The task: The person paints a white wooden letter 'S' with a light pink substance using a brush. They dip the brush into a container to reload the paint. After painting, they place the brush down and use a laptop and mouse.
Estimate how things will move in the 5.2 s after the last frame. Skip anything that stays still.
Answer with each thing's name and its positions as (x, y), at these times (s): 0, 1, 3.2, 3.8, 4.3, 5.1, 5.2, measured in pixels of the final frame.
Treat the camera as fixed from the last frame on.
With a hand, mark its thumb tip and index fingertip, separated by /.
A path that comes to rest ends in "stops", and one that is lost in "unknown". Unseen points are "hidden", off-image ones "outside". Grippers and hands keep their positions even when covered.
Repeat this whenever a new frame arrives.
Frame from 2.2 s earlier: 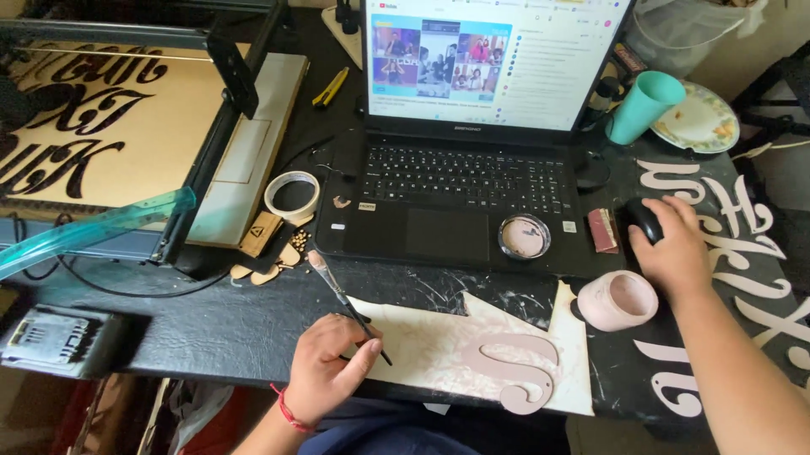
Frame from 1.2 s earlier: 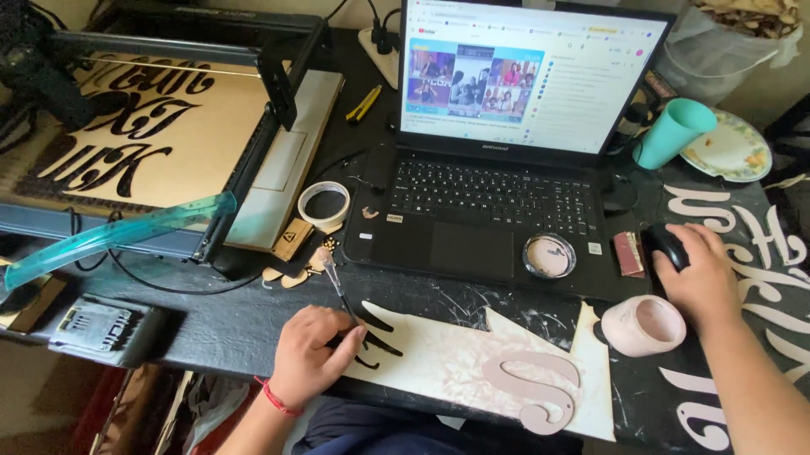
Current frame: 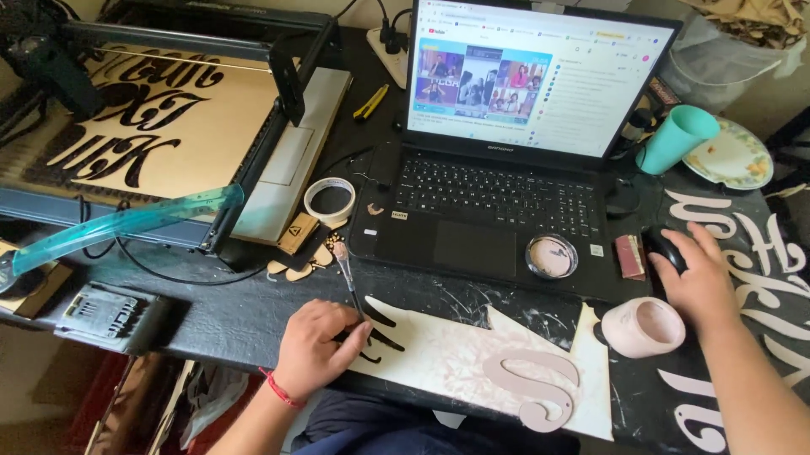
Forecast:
black-handled paintbrush: (354, 298) (367, 306) (385, 340) stops
left hand: (371, 325)/(361, 326) (372, 332)/(360, 334) (306, 313)/(325, 303) (332, 332)/(339, 313) (335, 329)/(340, 309) (465, 225)/(447, 185) (470, 221)/(450, 184)

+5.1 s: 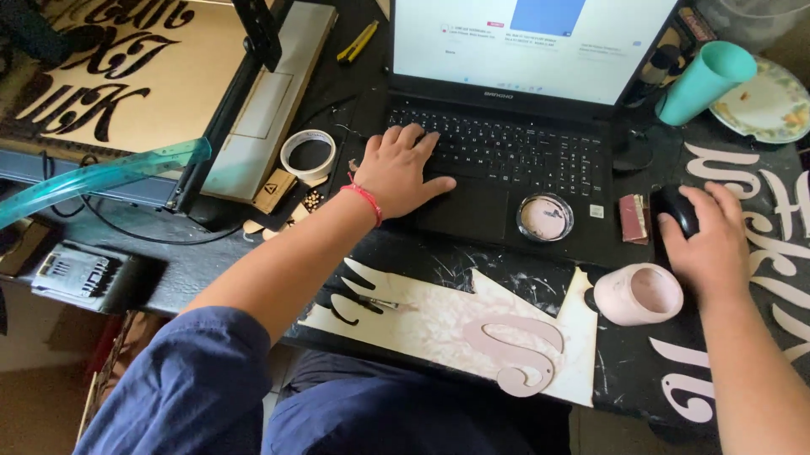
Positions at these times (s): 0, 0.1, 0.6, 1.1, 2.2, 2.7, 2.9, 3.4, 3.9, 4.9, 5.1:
left hand: (453, 180)/(436, 136) (458, 176)/(439, 135) (511, 181)/(501, 145) (455, 180)/(442, 133) (499, 196)/(497, 156) (504, 179)/(489, 138) (474, 176)/(455, 135) (456, 180)/(438, 137) (333, 254)/(325, 209) (306, 300)/(324, 268) (307, 299)/(323, 270)

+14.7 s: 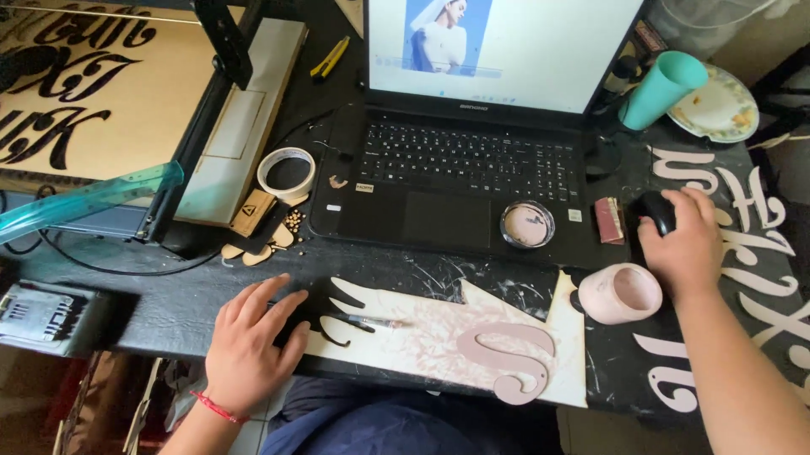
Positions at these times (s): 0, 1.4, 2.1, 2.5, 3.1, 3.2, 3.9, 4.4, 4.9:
right hand: (648, 222)/(664, 196) (648, 221)/(666, 197) (647, 222)/(665, 198) (648, 222)/(665, 197) (648, 220)/(666, 196) (647, 221)/(665, 197) (646, 228)/(658, 197) (646, 231)/(655, 200) (647, 231)/(648, 204)

